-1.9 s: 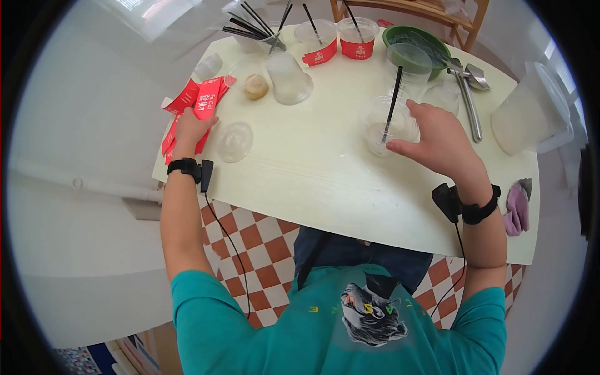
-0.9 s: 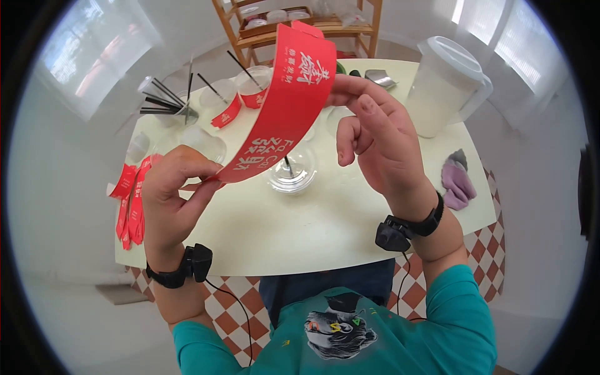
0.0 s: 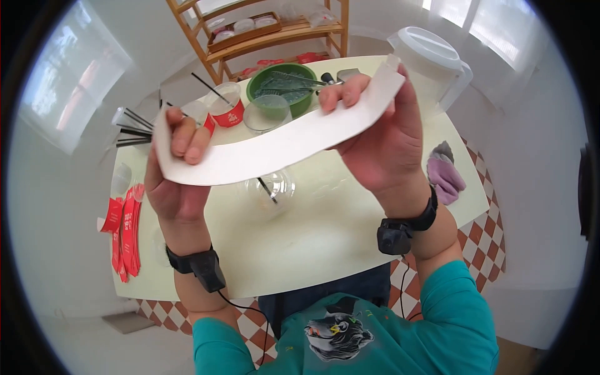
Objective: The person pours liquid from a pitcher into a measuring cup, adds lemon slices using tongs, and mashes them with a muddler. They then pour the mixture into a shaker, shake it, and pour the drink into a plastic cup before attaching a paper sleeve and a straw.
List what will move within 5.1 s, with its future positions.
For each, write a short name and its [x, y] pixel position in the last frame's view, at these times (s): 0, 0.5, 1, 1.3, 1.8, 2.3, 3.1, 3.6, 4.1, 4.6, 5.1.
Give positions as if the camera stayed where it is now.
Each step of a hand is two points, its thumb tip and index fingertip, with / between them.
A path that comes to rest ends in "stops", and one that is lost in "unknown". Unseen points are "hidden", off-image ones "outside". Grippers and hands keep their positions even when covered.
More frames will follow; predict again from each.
red paper cup sleeve: [279, 150] [270, 181] [276, 182] [274, 186] [266, 193] [248, 185] [140, 208] [188, 173] [208, 177] [239, 189] [238, 208]
clear lidded cup with straw: [269, 189] [269, 189] [269, 189] [269, 189] [269, 189] [269, 189] [269, 189] [261, 190] [258, 196] [271, 143] [242, 185]
left hand: [149, 141]/[172, 113] [257, 170]/[266, 132] [259, 177]/[260, 121] [265, 173]/[255, 109] [262, 173]/[250, 106] [264, 199]/[242, 110] [185, 226]/[124, 139] [211, 184]/[179, 141] [231, 191]/[204, 143] [260, 212]/[239, 149] [269, 219]/[234, 145]
right hand: [396, 68]/[359, 99] [289, 170]/[290, 155] [290, 176]/[292, 159] [285, 189]/[287, 176] [280, 190]/[281, 172] [274, 192]/[276, 159] [277, 215]/[278, 140] [278, 215]/[262, 170] [281, 211]/[260, 177] [287, 170]/[282, 105] [265, 215]/[244, 158]

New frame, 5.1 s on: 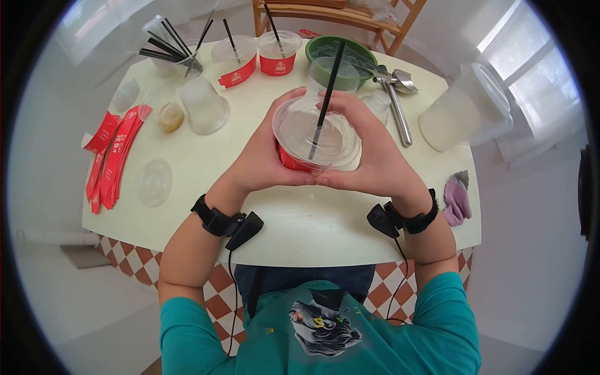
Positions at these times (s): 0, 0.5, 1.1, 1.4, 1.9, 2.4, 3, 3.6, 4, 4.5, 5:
red paper cup sleeve: [292, 157] [293, 151] [284, 158] [285, 159] [297, 156] [282, 118] [285, 97] stops
clear lidded cup with straw: [314, 134] [292, 121] [289, 132] [286, 133] [295, 129] [285, 98] [288, 80] stops
clear measuring cup: [333, 78] [333, 78] [333, 78] [333, 78] [333, 78] [333, 78] [333, 78] [333, 78] [333, 78] [331, 92] [319, 149]
left hand: [317, 182]/[303, 90] [310, 166]/[283, 82] [298, 168]/[290, 99] [270, 166]/[275, 104] [290, 179]/[298, 152] [270, 132]/[271, 104] [278, 109]/[275, 85] [208, 94]/[201, 73] [264, 77]/[262, 76] [301, 109]/[291, 90] [292, 113]/[287, 84]
right hand: [322, 176]/[325, 105] [315, 165]/[305, 121] [315, 150]/[301, 134] [313, 161]/[295, 135] [342, 131]/[345, 99] [354, 126]/[362, 95] [360, 124]/[368, 94] [361, 123]/[368, 96] [353, 119]/[358, 85] [347, 112]/[351, 101] [345, 169]/[353, 164]

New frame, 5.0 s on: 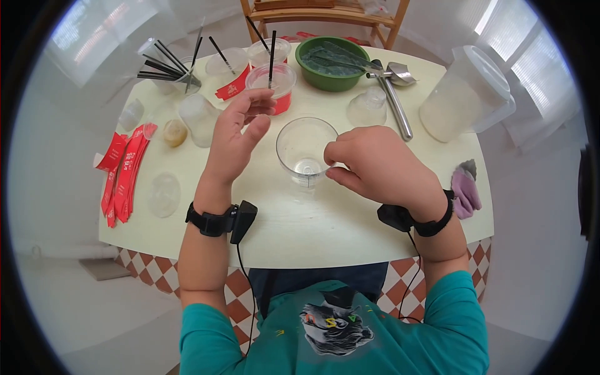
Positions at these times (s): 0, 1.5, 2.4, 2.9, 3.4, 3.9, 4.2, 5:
clear measuring cup: [307, 153] [301, 166] stops
clear cup of lemon slices: [172, 129] [169, 129] [253, 84] [337, 99] [339, 99] [216, 55] [203, 56] [257, 77]
metal tongs: [359, 66] [359, 66] hidden hidden hidden hidden hidden [366, 14]
lemon slice: hidden hidden [267, 97] [329, 118] [323, 116] [186, 86] [173, 87] [241, 90]
left hand: [274, 122]/[271, 94] [146, 124]/[142, 130] [199, 66]/[201, 70] [322, 135]/[298, 44] [335, 166]/[312, 43] [224, 76]/[199, 13] [209, 98]/[185, 17] [255, 124]/[250, 42]
right hand: [335, 171]/[343, 164] [353, 115]/[355, 106] [333, 150]/[360, 61] [323, 159]/[353, 64] [320, 162]/[344, 72] [351, 64]/[361, 53] [355, 65]/[360, 55] [410, 36]/[391, 13]

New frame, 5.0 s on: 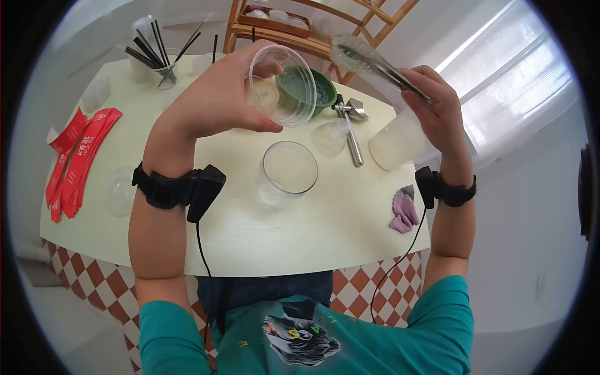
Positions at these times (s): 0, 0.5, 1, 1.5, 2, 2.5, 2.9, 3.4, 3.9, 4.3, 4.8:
clear cup of lemon slices: [277, 88] [287, 101] [290, 102] [285, 97] [270, 83] [269, 86] [260, 65] [257, 60] [264, 66] [254, 61] [122, 83]
metal tongs: [380, 67] [322, 93] [319, 97] [326, 101] [386, 99] [368, 106] [321, 86] [307, 89] [318, 96] stops
lemon slice: [265, 95] [272, 106] [274, 103] [276, 100] [292, 108] [278, 189] stops
left hand: [274, 129]/[287, 57] [276, 143]/[299, 67] [282, 142]/[301, 71] [276, 137]/[296, 69] [266, 119]/[275, 58] [264, 119]/[273, 58] [263, 100]/[265, 33] [271, 86]/[271, 29] [268, 93]/[268, 38] [258, 77]/[250, 34] [140, 72]/[112, 66]
right hand: [401, 90]/[395, 71] [369, 100]/[353, 80] [365, 103]/[354, 85] [374, 109]/[366, 95] [417, 119]/[409, 101] [397, 127]/[389, 108] [331, 97]/[340, 96] [321, 99]/[328, 98] [334, 100]/[340, 93] [348, 129]/[351, 125] [360, 125]/[357, 122]

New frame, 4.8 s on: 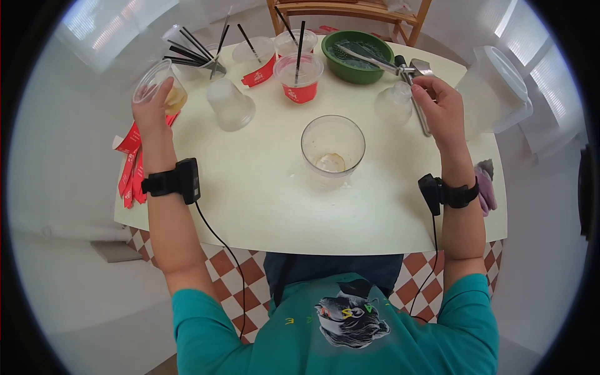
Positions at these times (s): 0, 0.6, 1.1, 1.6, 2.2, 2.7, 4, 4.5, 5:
clear cup of lemon slices: [162, 91] [189, 109] stops
steel muddler with black tip: [415, 99] [415, 99] [414, 92] [429, 119] [447, 129] [393, 101] [242, 174] [263, 154] [436, 95]
left hand: [174, 78]/[151, 79] [197, 100]/[181, 106] [189, 108]/[161, 110] [311, 157]/[291, 83] [337, 188]/[326, 99] [338, 180]/[329, 110] [339, 182]/[331, 114] [337, 181]/[328, 113] [332, 179]/[327, 113]
right hand: [413, 86]/[411, 83] [426, 90]/[426, 85] [420, 123]/[423, 107] [442, 155]/[442, 134] [486, 133]/[490, 131] unknown

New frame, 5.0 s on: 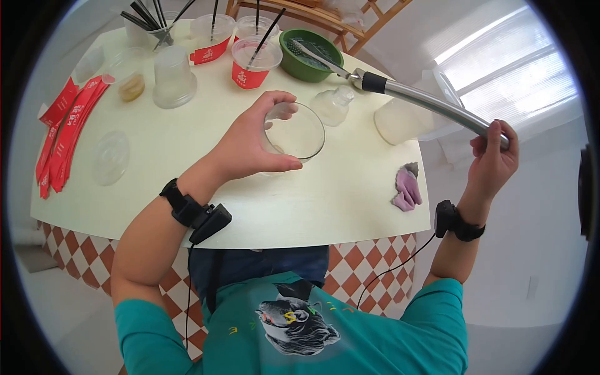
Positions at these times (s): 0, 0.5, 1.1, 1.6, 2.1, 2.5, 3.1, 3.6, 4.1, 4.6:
clear measuring cup: [292, 134] [290, 137] [289, 138] [292, 136] [292, 135] [292, 134] [297, 142] [313, 152] [310, 152] [305, 148]
steel muddler with black tip: [436, 104] [386, 103] [359, 105] stops
translucent pitcher with white lid: [415, 112] [415, 112] [415, 112] [415, 112] [419, 109] [420, 110] [422, 138] [414, 149] [395, 144] [381, 140]
left hand: [293, 166]/[293, 100] [303, 170]/[293, 101] [301, 171]/[292, 101] [301, 170]/[293, 101] [301, 171]/[294, 99] [300, 171]/[293, 99] [304, 182]/[301, 107] [311, 189]/[313, 120] [304, 192]/[311, 122] [299, 189]/[304, 118]
right hand: [494, 122]/[493, 120] [407, 115]/[404, 113] [354, 128]/[362, 119] [434, 124]/[444, 121] [452, 111]/[459, 116] [464, 106]/[460, 102] [470, 141]/[461, 125] [467, 158]/[461, 129] [447, 150]/[444, 112] [431, 136]/[435, 101]

